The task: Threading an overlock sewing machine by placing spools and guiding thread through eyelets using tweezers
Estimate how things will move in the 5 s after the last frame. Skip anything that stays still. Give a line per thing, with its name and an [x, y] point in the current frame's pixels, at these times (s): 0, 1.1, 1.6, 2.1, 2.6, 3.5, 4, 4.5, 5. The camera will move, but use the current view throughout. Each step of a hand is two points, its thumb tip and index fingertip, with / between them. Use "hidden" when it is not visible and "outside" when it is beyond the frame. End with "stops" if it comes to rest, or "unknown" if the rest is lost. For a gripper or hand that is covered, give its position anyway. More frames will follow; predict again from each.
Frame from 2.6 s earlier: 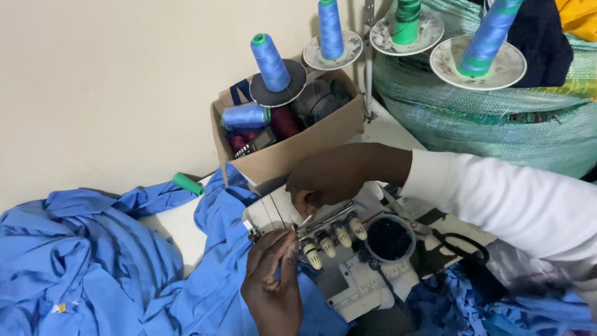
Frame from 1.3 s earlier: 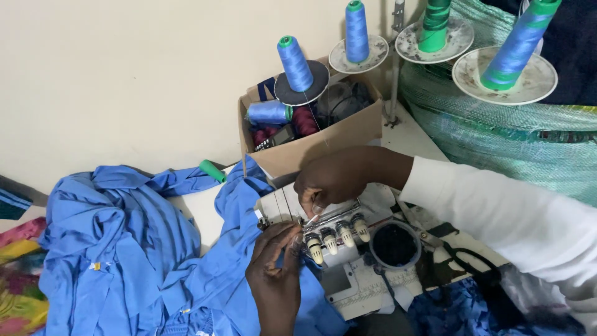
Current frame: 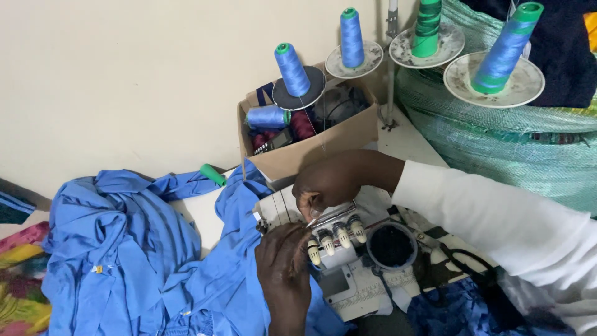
metal tweezers: [312, 222] [317, 252] [307, 260] [301, 264] [310, 251] [314, 236] stops
left hand: [305, 242]/[309, 230] [289, 257]/[293, 259] [287, 259]/[289, 260] [286, 260]/[290, 261] [291, 260]/[289, 256] [291, 259]/[291, 252] [291, 259]/[292, 251] [291, 255]/[295, 246] [303, 248]/[302, 243]
right hand: [314, 217]/[314, 225] [326, 251]/[322, 257] [312, 260]/[305, 259] [307, 262]/[300, 263] [310, 251]/[315, 259] [321, 235]/[323, 242] [320, 237]/[323, 244] [323, 238]/[320, 242] [321, 242]/[321, 247]

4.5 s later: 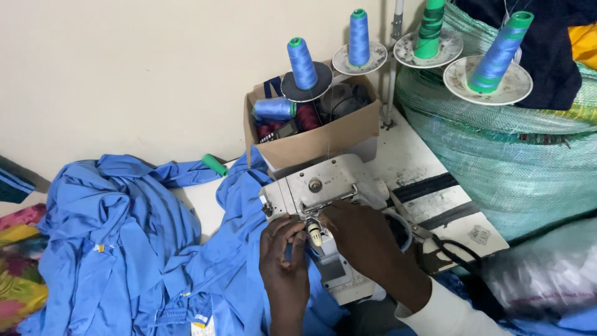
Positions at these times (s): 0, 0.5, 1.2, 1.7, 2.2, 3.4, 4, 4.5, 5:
metal tweezers: [315, 219] [315, 222] [319, 223] [340, 285] [332, 274] [336, 247] [314, 264] [304, 280] [309, 287]
left hand: [299, 234]/[303, 225] [310, 228]/[308, 224] [308, 244]/[308, 243] [330, 293]/[339, 280] [319, 266]/[332, 244] [312, 229]/[314, 221] [305, 238]/[308, 230] [279, 271]/[278, 260] [289, 270]/[295, 267]
right hand: [327, 222]/[324, 226] [326, 224]/[325, 230] [328, 226]/[328, 232] [325, 264]/[316, 262] [331, 257]/[329, 273] [320, 235]/[324, 246] [298, 259]/[299, 266] [292, 258]/[288, 257] [300, 262]/[297, 259]

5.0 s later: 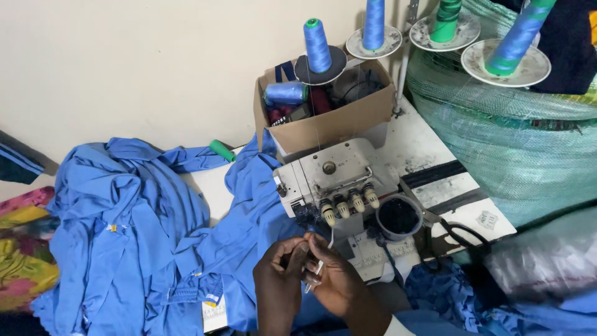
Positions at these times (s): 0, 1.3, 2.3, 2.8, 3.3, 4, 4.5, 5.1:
metal tweezers: [321, 264] [342, 267] [316, 267] [317, 262] [316, 261] [316, 247] [318, 249] [313, 255]
left hand: [304, 245]/[309, 243] [307, 250]/[310, 251] [295, 247]/[303, 249] [297, 249]/[305, 250] [299, 246]/[307, 250] [285, 245]/[287, 238] [302, 235]/[307, 231] [301, 239]/[307, 238]
right hand: [313, 240]/[309, 238] [334, 243]/[326, 244] [316, 270]/[306, 276] [314, 263]/[305, 270] [315, 259]/[319, 284] [321, 247]/[307, 250] [321, 251]/[308, 257] [318, 258]/[305, 255]

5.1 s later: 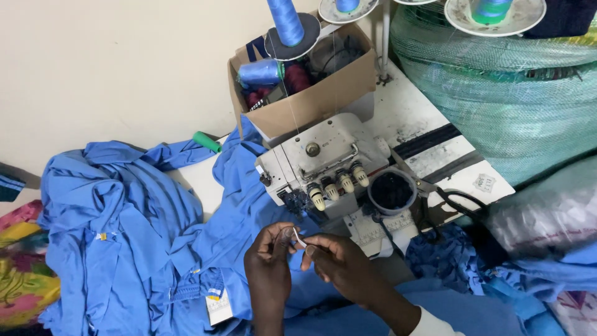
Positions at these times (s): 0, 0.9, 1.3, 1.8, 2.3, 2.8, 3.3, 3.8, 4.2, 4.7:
metal tweezers: [302, 243] [302, 221] [303, 213] [304, 211] [301, 212] [301, 212] [304, 221] [434, 162] [387, 142] hidden
left hand: [287, 228]/[295, 227] [280, 227]/[281, 219] [294, 227]/[293, 217] [295, 228]/[296, 222] stops
right hand: [307, 246]/[295, 243] [306, 223]/[295, 227] [306, 219]/[296, 216] [307, 218]/[297, 214] [305, 219]/[293, 217] [301, 216]/[292, 226] [308, 228]/[300, 227] [431, 135]/[423, 143] [372, 136]/[364, 134] [366, 157]/[363, 144]

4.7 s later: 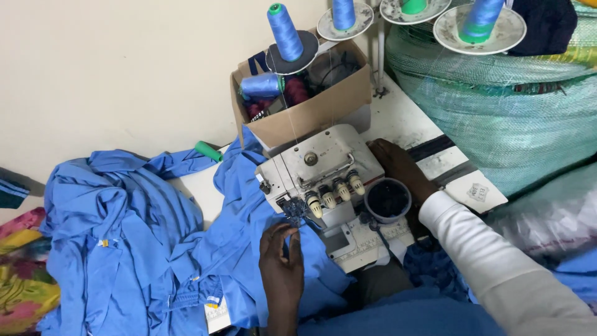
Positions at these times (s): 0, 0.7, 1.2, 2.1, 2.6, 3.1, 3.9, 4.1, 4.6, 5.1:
metal tweezers: hidden hidden [424, 148] [303, 221] stops
right hand: [368, 165]/[365, 152] [379, 171]/[370, 153] [412, 157]/[401, 159] [308, 226]/[303, 250] [309, 222]/[303, 242] [309, 222]/[302, 237] [307, 222]/[302, 241] [306, 222]/[298, 234] stops

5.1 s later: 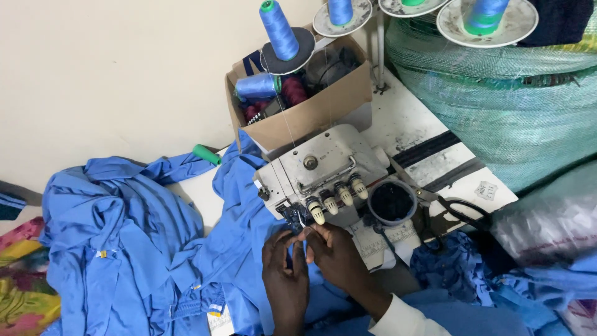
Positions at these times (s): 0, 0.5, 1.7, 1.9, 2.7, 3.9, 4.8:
right hand: [307, 231]/[298, 243] [305, 231]/[298, 243] [304, 229]/[306, 254] [304, 229]/[298, 243] [303, 233]/[299, 248] [300, 231]/[302, 251] [298, 231]/[292, 237]

